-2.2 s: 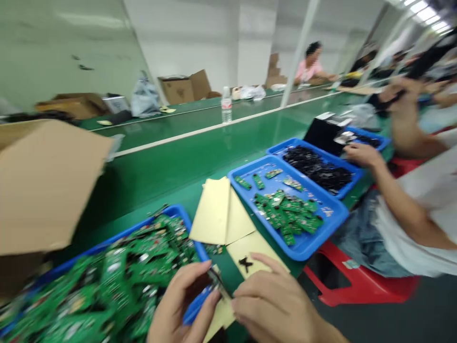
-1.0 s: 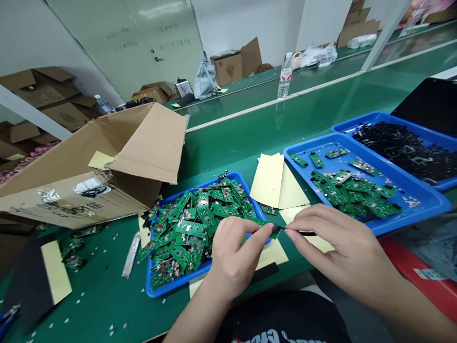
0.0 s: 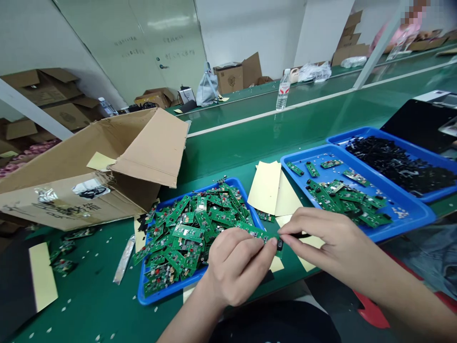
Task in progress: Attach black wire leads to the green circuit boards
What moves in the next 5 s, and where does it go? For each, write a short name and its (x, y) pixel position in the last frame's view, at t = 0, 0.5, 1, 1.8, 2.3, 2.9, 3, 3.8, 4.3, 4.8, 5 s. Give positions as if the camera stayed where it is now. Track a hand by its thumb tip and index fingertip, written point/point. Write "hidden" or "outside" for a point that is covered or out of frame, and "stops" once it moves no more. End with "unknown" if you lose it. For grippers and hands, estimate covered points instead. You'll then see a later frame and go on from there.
green circuit board: (254, 232) (271, 227) (270, 226) (271, 231) (265, 246) (274, 244) hidden hidden hidden hidden hidden
thin black strip: (296, 235) (282, 232) (298, 238) (306, 237) (346, 208) (287, 232) (301, 226) (270, 241) (267, 237) (274, 253) (278, 256)
left hand: (267, 249)/(275, 242) (269, 238)/(275, 223) (284, 243)/(276, 215) (278, 244)/(276, 217) (269, 234)/(283, 255) (274, 247)/(289, 249) (273, 247)/(282, 228) (262, 240)/(261, 237) (261, 239)/(258, 234) (261, 256)/(272, 266) (261, 260)/(277, 272)
right hand: (286, 234)/(282, 245) (285, 234)/(281, 242) (288, 231)/(272, 225) (285, 228)/(277, 234) (292, 241)/(272, 238) (290, 241)/(273, 223) (300, 237)/(286, 206) (274, 243)/(273, 250) (273, 240)/(274, 248) (281, 249)/(283, 261) (287, 250)/(290, 265)

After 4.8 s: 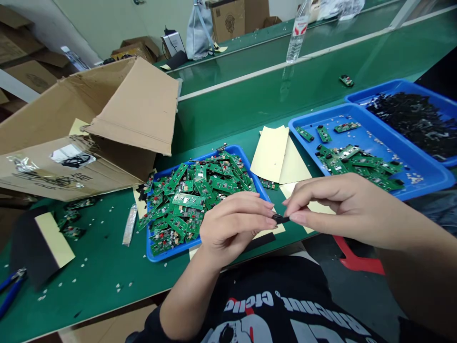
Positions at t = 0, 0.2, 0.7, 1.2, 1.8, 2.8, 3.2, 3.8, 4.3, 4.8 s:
green circuit board: hidden hidden (280, 225) (278, 192) (275, 180) (309, 190) hidden hidden hidden hidden
thin black strip: (281, 219) (287, 222) (285, 223) (279, 204) (290, 199) (381, 177) (423, 212) (398, 213) (321, 197) (222, 222)
left hand: (266, 222)/(279, 233) (267, 226)/(285, 238) (272, 230)/(282, 243) (276, 214)/(285, 190) (269, 196)/(277, 189) (297, 184)/(306, 182) (347, 163)/(352, 156) (342, 158)/(338, 159) (316, 195)/(311, 195) (225, 225)/(227, 227)
right hand: (289, 214)/(290, 226) (296, 216)/(298, 230) (288, 219)/(286, 230) (281, 207)/(277, 217) (278, 194)/(275, 203) (361, 165)/(351, 169) (398, 198)/(386, 197) (383, 203)/(372, 202) (321, 206)/(316, 199) (231, 230)/(216, 225)

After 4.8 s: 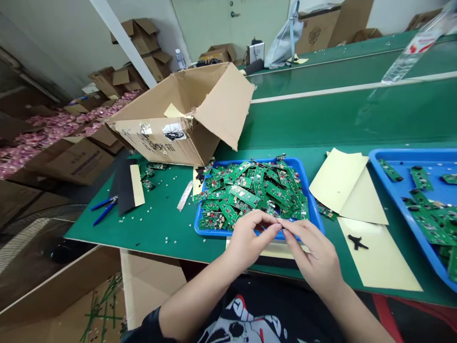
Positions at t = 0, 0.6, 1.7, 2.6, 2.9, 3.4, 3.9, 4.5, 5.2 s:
thin black strip: (279, 222) (274, 225) (280, 228) (314, 211) (324, 210) (331, 214) (334, 212) (330, 211) (333, 220)
green circuit board: hidden hidden hidden (290, 212) (303, 212) (316, 222) (321, 226) (316, 227) (310, 237)
left hand: (282, 226)/(282, 229) (271, 228)/(271, 235) (270, 228)/(273, 226) (307, 215)/(302, 190) (316, 216)/(322, 195) (325, 219)/(327, 199) (323, 213)/(329, 203) (322, 214)/(328, 207) (329, 229)/(325, 215)
right hand: (287, 233)/(274, 222) (276, 232)/(269, 225) (285, 233)/(281, 239) (322, 219)/(316, 219) (330, 220)/(322, 217) (335, 223)/(328, 225) (338, 224)/(330, 225) (341, 222)/(329, 214) (347, 225)/(333, 229)

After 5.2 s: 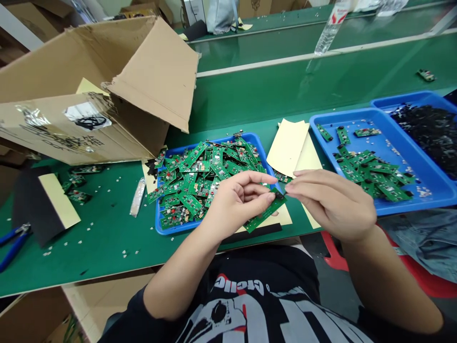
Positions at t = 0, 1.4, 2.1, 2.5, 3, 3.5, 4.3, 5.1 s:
thin black strip: (283, 189) (295, 184) (283, 184) (290, 191) (287, 194) (288, 193) (289, 187) (302, 201)
green circuit board: (265, 211) (273, 190) (274, 185) (284, 190) (281, 192) (286, 186) (276, 198) hidden
left hand: (280, 198)/(276, 186) (287, 188)/(299, 183) (286, 193)/(285, 174) (282, 197)/(292, 182) (280, 201)/(289, 187) (285, 202)/(298, 188) (276, 188)/(289, 175) (289, 200)/(299, 195)
right hand: (294, 191)/(283, 198) (299, 189)/(292, 185) (303, 200)/(290, 204) (299, 198)/(289, 191) (293, 194)/(292, 199) (295, 191)/(290, 200) (292, 194)/(295, 198) (300, 198)/(284, 205)

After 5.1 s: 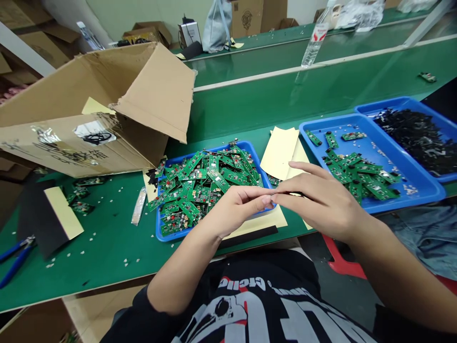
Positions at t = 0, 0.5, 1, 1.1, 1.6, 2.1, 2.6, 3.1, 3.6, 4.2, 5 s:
thin black strip: (286, 202) (294, 210) (281, 198) (282, 197) (290, 195) (287, 193) (287, 192) (289, 192) (335, 173) (378, 220) (367, 216)
green circuit board: hidden hidden (270, 193) (269, 194) (267, 193) (270, 195) (270, 199) (273, 202) (280, 199) (335, 161) hidden
left hand: (276, 202)/(286, 197) (272, 202)/(278, 191) (271, 199)/(272, 190) (273, 201)/(274, 190) (274, 207)/(268, 182) (267, 195)/(270, 175) (266, 196)/(275, 185) (268, 194)/(273, 181) (275, 187)/(282, 181) (338, 152)/(340, 151) (345, 158)/(344, 160)
right hand: (286, 199)/(272, 206) (303, 189)/(284, 180) (281, 201)/(282, 205) (279, 200)/(283, 204) (274, 199)/(272, 195) (273, 189)/(275, 194) (273, 189)/(271, 195) (278, 188)/(274, 194) (320, 172)/(314, 177) (358, 208)/(349, 211) (352, 205)/(342, 211)

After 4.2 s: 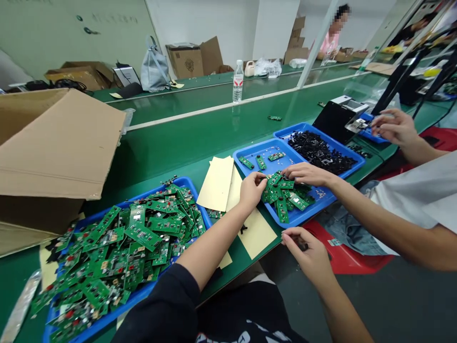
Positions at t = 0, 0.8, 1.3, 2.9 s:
thin black strip: (301, 243) (295, 239) (284, 234) (222, 258)
left hand: (266, 180)/(267, 179) (273, 184)/(273, 184) (277, 184)/(280, 183) (224, 260)/(221, 263)
right hand: (285, 235)/(282, 237) (281, 232)/(277, 238) (271, 226)/(267, 230) unknown

